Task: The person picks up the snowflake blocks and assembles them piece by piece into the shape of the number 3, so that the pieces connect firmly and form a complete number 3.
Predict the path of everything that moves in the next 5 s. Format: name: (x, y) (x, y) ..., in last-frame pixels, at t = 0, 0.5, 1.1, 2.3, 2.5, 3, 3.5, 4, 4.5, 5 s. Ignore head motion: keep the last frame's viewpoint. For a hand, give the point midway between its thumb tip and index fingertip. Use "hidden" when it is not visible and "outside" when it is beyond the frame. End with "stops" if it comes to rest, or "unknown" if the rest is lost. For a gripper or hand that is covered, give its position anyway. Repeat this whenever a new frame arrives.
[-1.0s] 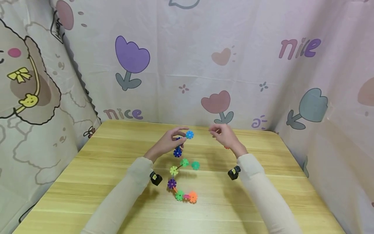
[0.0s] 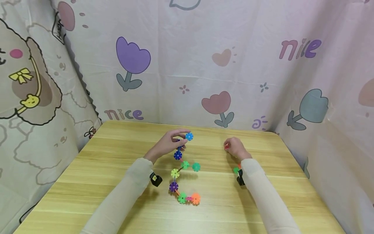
multicolored snowflake block assembly: (186, 165) (187, 166) (188, 166) (189, 167) (190, 168) (195, 171) stops
red snowflake block: (227, 146) (219, 137) (204, 137) (200, 138) (198, 138) (200, 140) (196, 140) stops
yellow snowflake block: (237, 155) (237, 155) (237, 155) (237, 155) (237, 155) (237, 155) (237, 155) (237, 155) (236, 156) (227, 146)
right hand: (222, 148) (214, 138) (199, 137) (194, 139) (194, 139) (195, 140) (207, 138) (230, 151) (233, 157) (226, 146)

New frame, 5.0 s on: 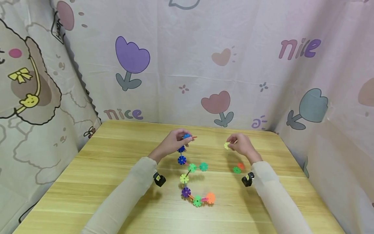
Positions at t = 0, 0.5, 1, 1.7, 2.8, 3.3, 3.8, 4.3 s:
multicolored snowflake block assembly: (193, 168) (192, 168) (193, 168) (189, 170) (185, 172) stops
yellow snowflake block: (227, 146) (216, 139) (204, 138) (199, 141) (191, 140) stops
green snowflake block: (237, 170) (237, 170) (237, 170) hidden (236, 169) (233, 165) (219, 151) (203, 144)
right hand: (225, 145) (213, 138) (200, 137) (195, 139) (234, 171) (229, 170) (215, 154) (200, 147)

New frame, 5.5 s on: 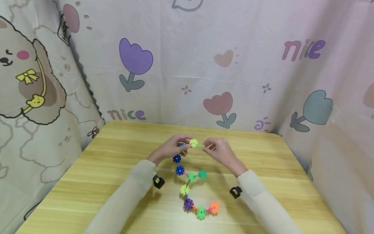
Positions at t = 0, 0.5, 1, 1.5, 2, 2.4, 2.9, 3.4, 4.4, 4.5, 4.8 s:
multicolored snowflake block assembly: (192, 177) (191, 177) (190, 177) (190, 177) (191, 177) (192, 177) (193, 177) (195, 179) (190, 168) stops
yellow snowflake block: (193, 143) (191, 143) (190, 143) (190, 143) (192, 143) (193, 143) (193, 143) (193, 145) (178, 139) (177, 139) (175, 139)
green snowflake block: (200, 146) (197, 146) (196, 146) (196, 146) (197, 146) (198, 145) (198, 145) (198, 149) (184, 140) (182, 140) (180, 140)
orange snowflake block: (244, 168) (244, 168) (244, 169) (242, 169) (224, 157) (207, 149) (204, 148) (203, 151) (189, 140) (188, 140) (185, 141)
left hand: (188, 143) (186, 143) (185, 143) (185, 143) (188, 142) (189, 143) (188, 143) (187, 145) (175, 139) stops
right hand: (201, 149) (235, 162) (241, 172) (241, 170) (221, 157) (204, 148) (201, 147) (199, 150) (195, 167) (192, 172) (186, 177)

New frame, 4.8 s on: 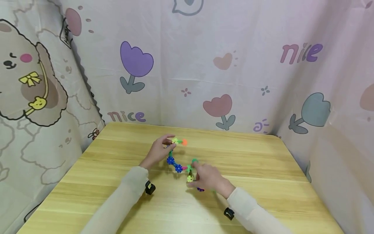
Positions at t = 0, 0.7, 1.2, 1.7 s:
multicolored snowflake block assembly: (189, 169) (192, 153) (199, 151) (198, 159)
red snowflake block: hidden hidden (178, 136) (186, 139)
orange snowflake block: (185, 142) (181, 148) (178, 152) (181, 152)
left hand: (172, 141) (168, 136) (173, 140) (180, 143)
right hand: (185, 178) (198, 156) (209, 153) (207, 166)

